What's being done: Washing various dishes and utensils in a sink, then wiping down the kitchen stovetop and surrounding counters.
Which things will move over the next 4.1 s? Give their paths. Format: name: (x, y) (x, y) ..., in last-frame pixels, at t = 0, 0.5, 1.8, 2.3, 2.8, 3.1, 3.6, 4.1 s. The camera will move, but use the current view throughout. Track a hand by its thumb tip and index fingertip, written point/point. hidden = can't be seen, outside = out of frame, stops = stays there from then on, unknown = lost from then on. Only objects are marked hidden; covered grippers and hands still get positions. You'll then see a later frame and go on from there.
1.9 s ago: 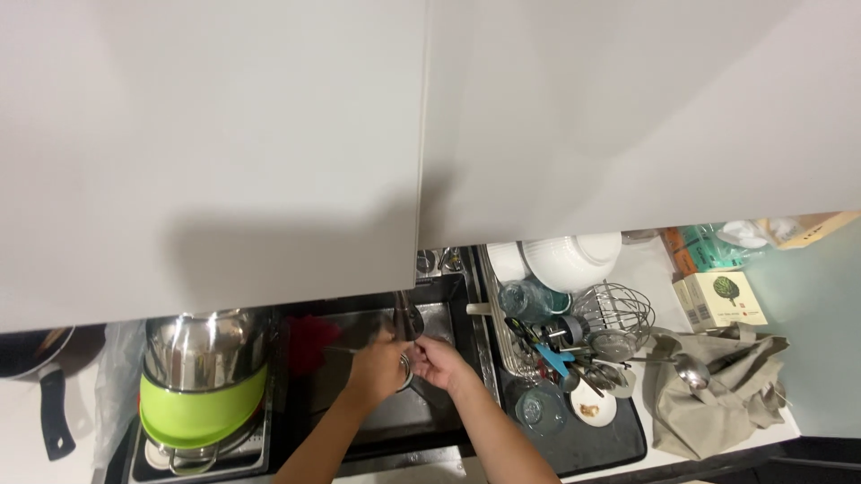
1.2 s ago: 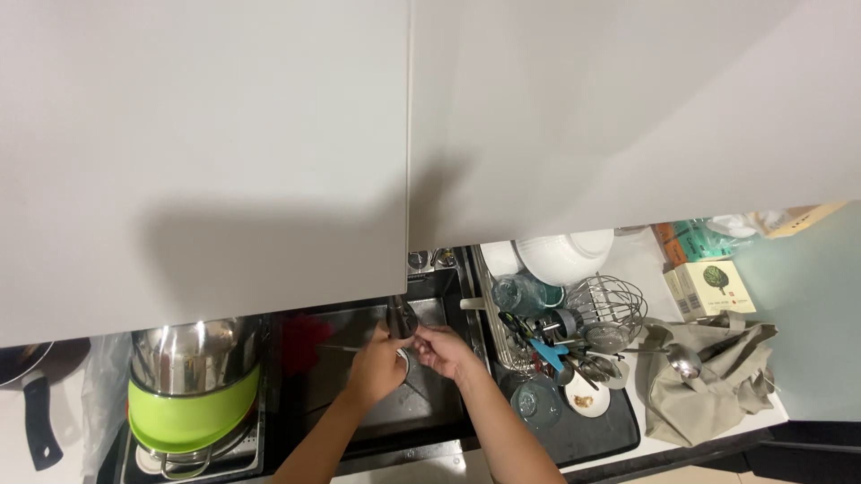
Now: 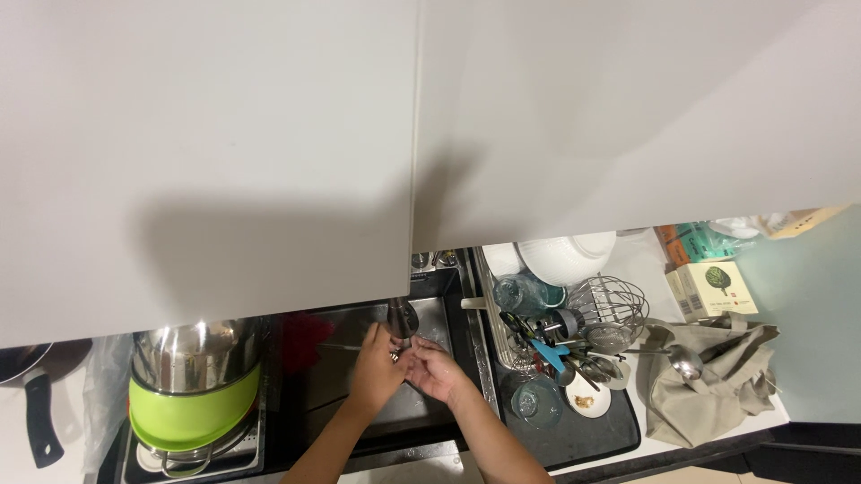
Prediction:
small metal piping tip: (401, 350) hidden hidden hidden (414, 338) (410, 340) (404, 344) hidden
left hand: (413, 352)/(405, 340) (411, 349)/(407, 339) (414, 343)/(412, 331) (407, 350)/(412, 339) (406, 322)/(403, 322) (419, 328)/(416, 313) (407, 347)/(399, 340) (309, 291)/(318, 287)
right hand: (414, 340)/(404, 341) (413, 352)/(406, 335) (419, 327)/(410, 336) (417, 330)/(416, 344) (421, 335)/(412, 331) (426, 331)/(417, 328) (415, 344)/(413, 340) (417, 362)/(409, 357)

